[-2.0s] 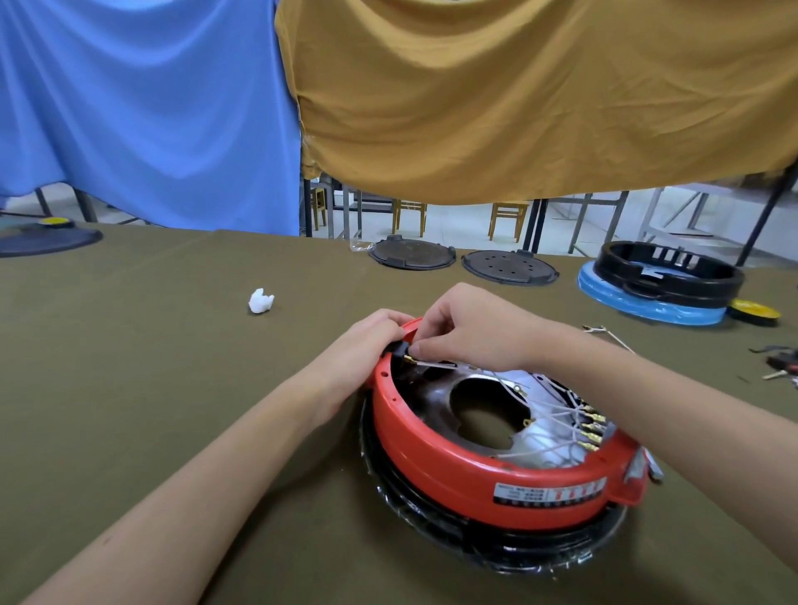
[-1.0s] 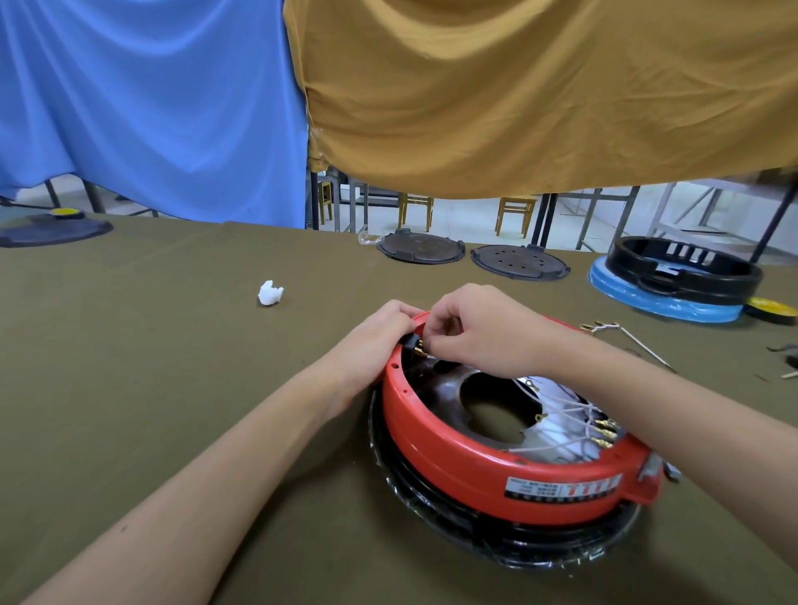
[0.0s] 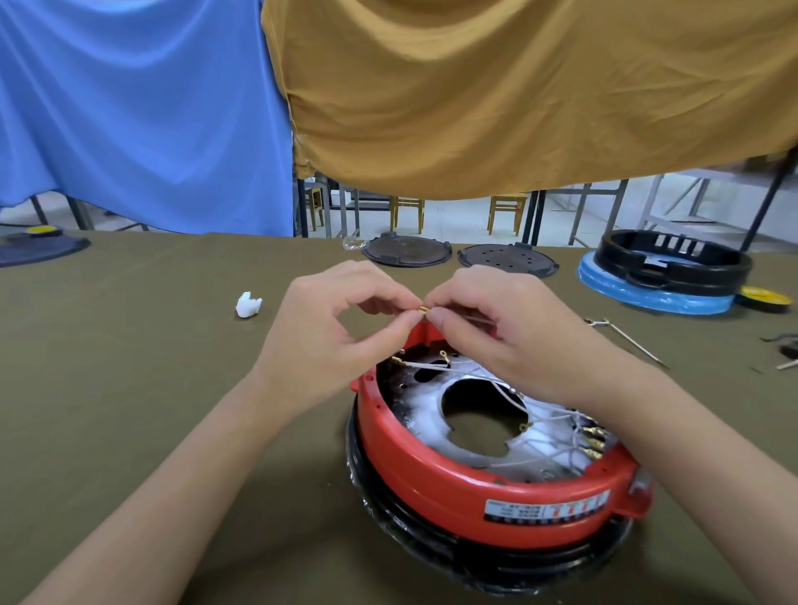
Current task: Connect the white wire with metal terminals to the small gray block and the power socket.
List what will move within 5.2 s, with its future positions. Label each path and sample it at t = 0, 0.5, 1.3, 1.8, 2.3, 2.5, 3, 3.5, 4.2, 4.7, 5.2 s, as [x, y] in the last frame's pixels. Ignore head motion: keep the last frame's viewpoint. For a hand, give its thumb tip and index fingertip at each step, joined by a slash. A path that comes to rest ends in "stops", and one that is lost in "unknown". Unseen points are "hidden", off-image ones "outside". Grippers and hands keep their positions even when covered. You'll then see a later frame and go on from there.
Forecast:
single white wire with brass terminals: [459, 321] [468, 353] [446, 342] [441, 348] [433, 334] [440, 335] [470, 371] [401, 358] [391, 359] [391, 358] [425, 366]
left hand: [413, 314]/[421, 309] [418, 316]/[431, 315] [424, 328]/[435, 330] [419, 333]/[432, 332] [417, 328]/[427, 324] [422, 330]/[429, 323] [381, 327]/[408, 332] [380, 327]/[406, 334] [382, 329]/[405, 336] [381, 328]/[403, 337] [383, 324]/[407, 327]
right hand: [433, 312]/[423, 324] [438, 311]/[437, 339] [446, 323]/[444, 352] [446, 329]/[445, 358] [438, 323]/[427, 349] [435, 324]/[428, 345] [427, 342]/[424, 357] [415, 348]/[414, 370] [406, 340]/[417, 367] [407, 347]/[416, 364] [411, 308]/[423, 336]

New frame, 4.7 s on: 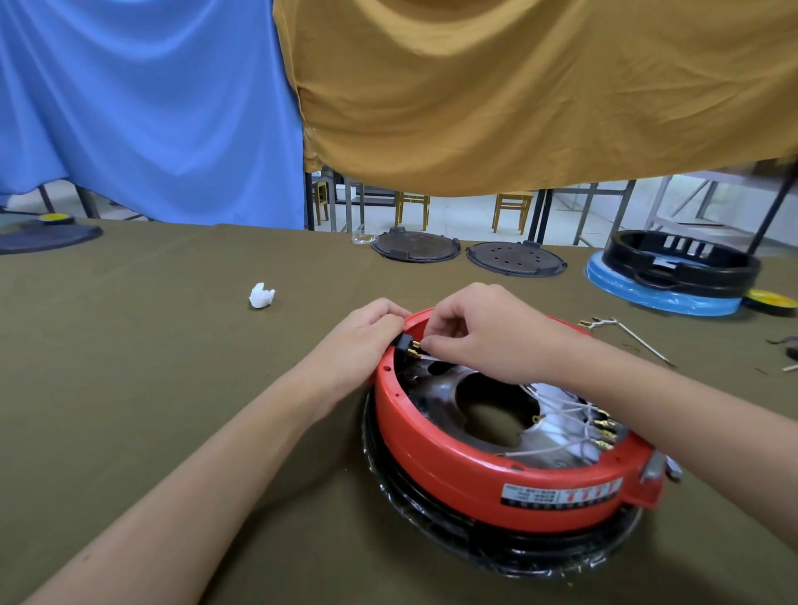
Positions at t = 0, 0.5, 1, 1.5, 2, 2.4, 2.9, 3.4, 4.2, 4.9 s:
round red cooker housing with black base: [506, 440] [506, 440] [461, 413] [456, 411] [445, 415] [458, 422] [449, 430] [475, 407] [492, 406] [492, 406]
white wire with four brass spade terminals: [617, 322] [617, 322] [620, 322] [594, 293] [561, 255] [521, 231] [495, 258] [491, 276] [513, 218] [535, 237]
single white wire with brass terminals: [419, 346] [474, 392] stops
left hand: [396, 320]/[417, 330] [398, 316]/[422, 320] [367, 322]/[399, 304] [372, 328]/[412, 299] [373, 321]/[397, 303] [380, 328]/[388, 316] [375, 328]/[387, 314] [393, 323]/[394, 294] [495, 231]/[499, 220] [484, 227]/[471, 231]
right hand: [422, 339]/[431, 355] [428, 301]/[438, 328] [640, 333]/[621, 329] [583, 326]/[578, 327] [595, 224]/[583, 227] [560, 238]/[555, 239] [540, 250]/[529, 248] [530, 268]/[528, 260] [528, 243]/[525, 222] [528, 255]/[515, 245]

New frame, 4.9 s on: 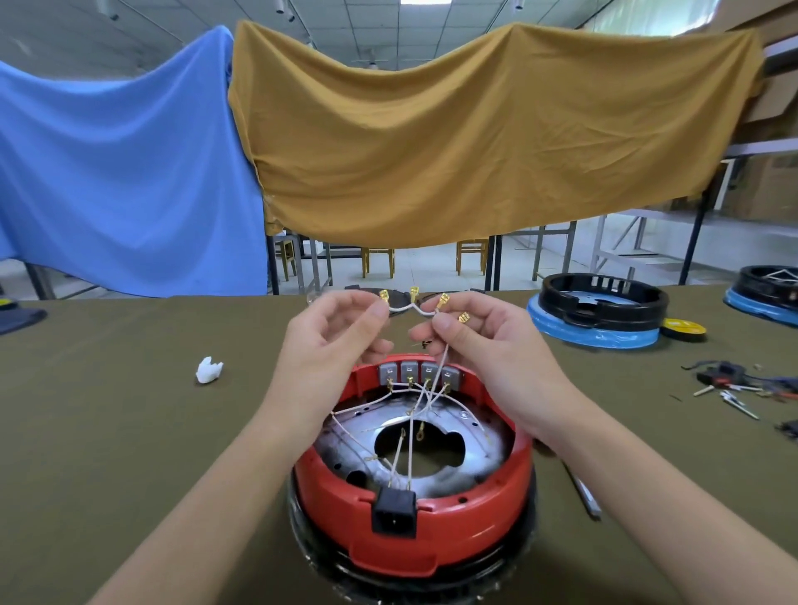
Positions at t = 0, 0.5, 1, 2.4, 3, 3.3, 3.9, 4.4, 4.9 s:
round red cooker housing with black base: [414, 468] [414, 468] [414, 468] [414, 468] [430, 496] [442, 507] stops
white wire with four brass spade terminals: [426, 312] [419, 319] [438, 326] [402, 353] [402, 354] [420, 383] [407, 405] stops
left hand: [388, 303]/[382, 304] [377, 312]/[386, 324] [394, 336]/[398, 325] [386, 360]/[392, 351] [355, 392]/[370, 377] [382, 397]/[394, 373] [392, 405]/[389, 384] [401, 410]/[394, 393] [403, 409]/[394, 392]
right hand: [436, 321]/[425, 312] [444, 323]/[432, 318] [440, 321]/[437, 329] [399, 349]/[397, 356] [403, 358]/[403, 360] [397, 388]/[401, 391] [404, 404]/[403, 412] stops

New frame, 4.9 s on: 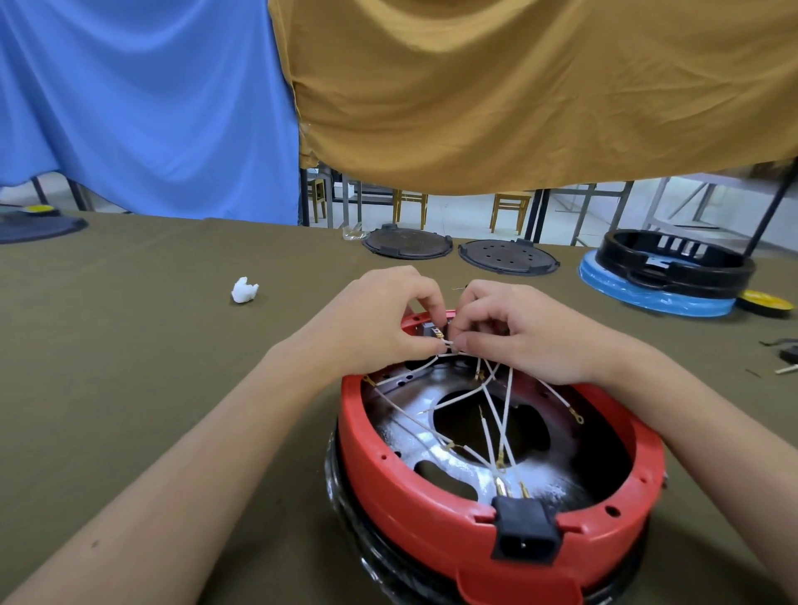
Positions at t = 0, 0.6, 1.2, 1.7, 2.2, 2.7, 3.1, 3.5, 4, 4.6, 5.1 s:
left hand: [455, 346]/[446, 327] [453, 340]/[440, 313] [443, 336]/[441, 306] [448, 342]/[448, 315] [448, 339]/[454, 342] [454, 341]/[460, 342] [453, 341]/[460, 343] [454, 342]/[459, 336] [451, 340]/[454, 338] [455, 340]/[457, 341] [459, 341]/[459, 343]
right hand: [451, 342]/[453, 354] [450, 336]/[451, 348] [446, 335]/[450, 338] [451, 334]/[453, 325] [459, 349]/[473, 335] [463, 345]/[470, 337] [462, 349]/[468, 344] [462, 346]/[461, 340] [465, 350]/[473, 351] [463, 343]/[476, 335] [464, 346]/[469, 340]

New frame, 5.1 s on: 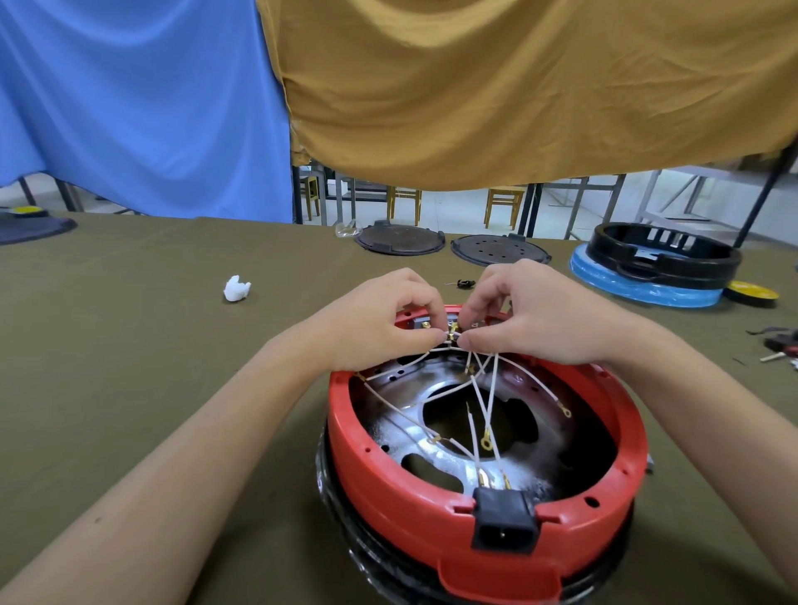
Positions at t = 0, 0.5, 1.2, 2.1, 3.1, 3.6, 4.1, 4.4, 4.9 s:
round red cooker housing with black base: [485, 447] [485, 447] [485, 447] [485, 447] [481, 446] [472, 450] stops
left hand: [449, 335]/[449, 337] [448, 334]/[447, 337] [449, 335]/[447, 336] [446, 333]/[444, 337] [446, 328]/[456, 299] [433, 330]/[448, 313] [449, 335]/[450, 340] stops
right hand: [454, 340]/[459, 334] [455, 341]/[456, 334] [455, 341]/[456, 340] [453, 336]/[451, 330] [447, 335]/[454, 290] [465, 336]/[471, 335] [463, 333]/[469, 336] [464, 334]/[462, 324] [465, 334]/[463, 332]

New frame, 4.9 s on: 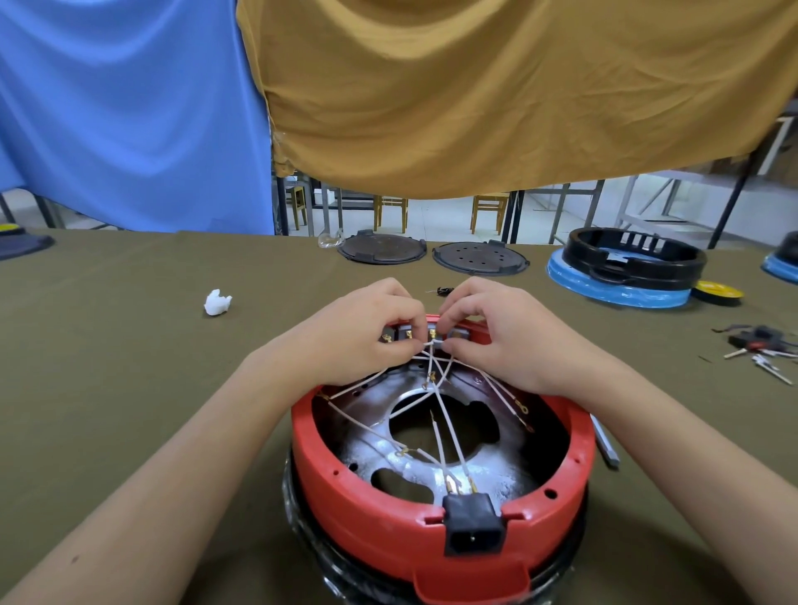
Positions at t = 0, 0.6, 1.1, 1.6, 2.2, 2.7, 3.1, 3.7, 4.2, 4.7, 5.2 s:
left hand: [424, 346]/[427, 350] [424, 347]/[431, 350] [425, 350]/[433, 349] [426, 349]/[432, 351] [425, 348]/[434, 350] [429, 344]/[431, 326] [427, 349]/[431, 350] [428, 348]/[429, 351] [428, 343]/[426, 349] [417, 338]/[429, 314] [419, 336]/[428, 303]
right hand: [439, 342]/[436, 340] [434, 347]/[438, 340] [437, 346]/[436, 343] [437, 347]/[435, 348] [438, 343]/[433, 347] [434, 344]/[434, 314] [433, 346]/[439, 352] [432, 348]/[435, 346] [429, 346]/[435, 346] [430, 340]/[428, 315] [430, 334]/[431, 313]

